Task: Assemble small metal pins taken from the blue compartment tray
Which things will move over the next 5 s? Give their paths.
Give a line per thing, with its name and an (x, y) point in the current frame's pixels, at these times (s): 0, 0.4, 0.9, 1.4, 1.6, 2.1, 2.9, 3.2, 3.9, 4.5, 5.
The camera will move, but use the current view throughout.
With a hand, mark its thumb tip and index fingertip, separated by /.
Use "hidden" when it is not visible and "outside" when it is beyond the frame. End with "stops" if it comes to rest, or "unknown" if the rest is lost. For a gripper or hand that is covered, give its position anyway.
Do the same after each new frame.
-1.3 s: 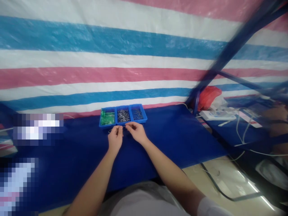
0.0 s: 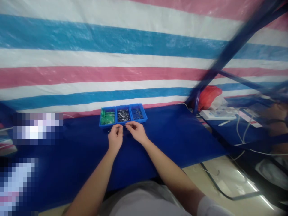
left hand: (122, 127)/(122, 127) (122, 127)/(122, 126) (121, 127)/(122, 128) (122, 127)/(122, 127) (121, 127)/(122, 129) (122, 127)/(122, 127) (126, 129)/(125, 126) (125, 129)/(125, 126) (123, 128)/(124, 128) (122, 128)/(123, 128) (120, 127)/(122, 134)
right hand: (127, 126)/(126, 125) (127, 125)/(126, 125) (127, 126)/(125, 125) (126, 126)/(126, 125) (126, 126)/(125, 125) (127, 126)/(126, 125) (126, 126)/(126, 127) (126, 126)/(127, 127) (126, 126)/(125, 130) stops

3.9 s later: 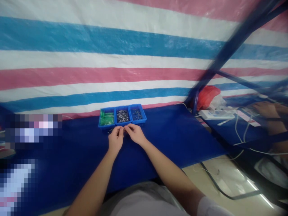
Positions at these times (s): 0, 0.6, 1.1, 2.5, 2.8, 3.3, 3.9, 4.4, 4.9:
left hand: (123, 129)/(123, 129) (122, 128)/(122, 128) (120, 128)/(122, 135) (121, 127)/(121, 127) (121, 128)/(122, 129) stops

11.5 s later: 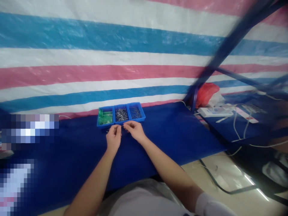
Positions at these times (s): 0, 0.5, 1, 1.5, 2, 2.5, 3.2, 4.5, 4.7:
left hand: (120, 127)/(121, 127) (121, 127)/(120, 126) (120, 126)/(121, 128) (120, 126)/(120, 126) (120, 126)/(120, 132) (120, 126)/(121, 129) (120, 126)/(122, 130) (112, 125)/(116, 129) (112, 125)/(116, 129)
right hand: (124, 125)/(124, 125) (125, 124)/(124, 124) (124, 125)/(124, 125) (124, 125)/(123, 124) (124, 125)/(123, 124) (125, 124)/(125, 123) (130, 119)/(131, 119) (124, 132)/(125, 133) (124, 134)/(125, 134)

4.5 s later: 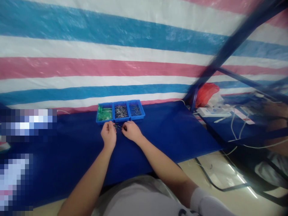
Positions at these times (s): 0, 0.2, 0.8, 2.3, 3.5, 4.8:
small metal pin: (122, 127) (122, 129) (120, 125) (120, 122) stops
left hand: (111, 122)/(115, 126) (112, 122)/(115, 125) (113, 122)/(116, 126) (117, 123)/(119, 125) stops
right hand: (123, 129)/(123, 130) (123, 131)/(124, 131) (122, 125)/(122, 126) (122, 122)/(123, 122) (123, 121)/(123, 121) (124, 121)/(124, 120)

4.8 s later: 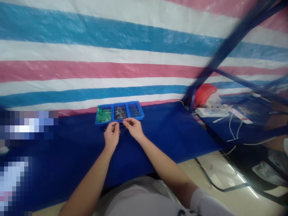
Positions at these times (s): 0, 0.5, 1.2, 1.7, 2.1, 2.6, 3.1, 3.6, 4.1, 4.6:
left hand: (118, 124)/(118, 123) (118, 124)/(119, 126) (117, 124)/(119, 126) (118, 124)/(118, 124) (117, 124)/(118, 126) (118, 124)/(118, 124) (117, 124)/(119, 129) (118, 124)/(119, 126) stops
right hand: (123, 122)/(123, 121) (122, 123)/(122, 122) (122, 123)/(121, 122) (122, 122)/(122, 122) (122, 123)/(122, 122) (122, 122)/(122, 122) (121, 124)/(121, 123) (121, 125)/(119, 125) (122, 123)/(123, 124) (122, 122)/(123, 130)

